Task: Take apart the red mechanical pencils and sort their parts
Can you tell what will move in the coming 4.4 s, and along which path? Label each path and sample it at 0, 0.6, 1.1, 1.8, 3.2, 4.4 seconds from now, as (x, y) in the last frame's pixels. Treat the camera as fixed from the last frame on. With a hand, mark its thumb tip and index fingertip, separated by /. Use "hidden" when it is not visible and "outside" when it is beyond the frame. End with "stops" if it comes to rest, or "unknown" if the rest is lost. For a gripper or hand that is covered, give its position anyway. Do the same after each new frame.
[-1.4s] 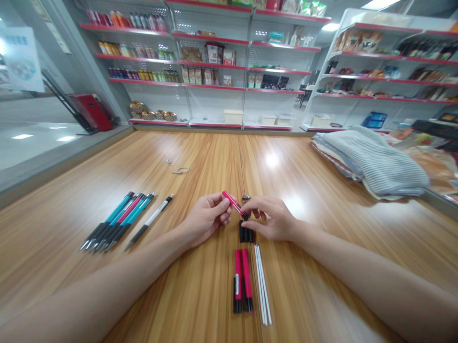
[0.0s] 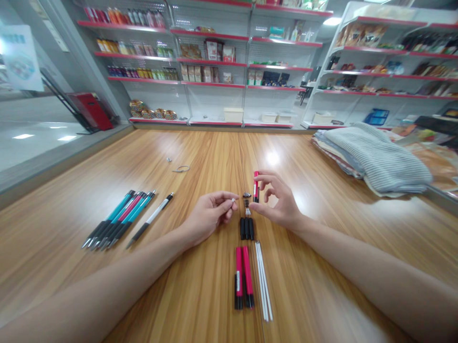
red mechanical pencil barrel: (256, 187) (255, 188) (254, 188) (254, 188) (254, 189) (261, 196)
small white pencil part: (234, 201) hidden hidden (237, 216) (242, 214) (243, 215)
left hand: (236, 202)/(240, 199) (229, 211)/(237, 214) (232, 216)/(237, 210) (233, 217)/(233, 219) (235, 215)/(239, 215) (238, 215)/(239, 218)
right hand: (252, 207)/(255, 181) (251, 208)/(253, 183) (250, 210)/(252, 185) (250, 210)/(251, 186) (250, 209)/(251, 186) (259, 206)/(254, 191)

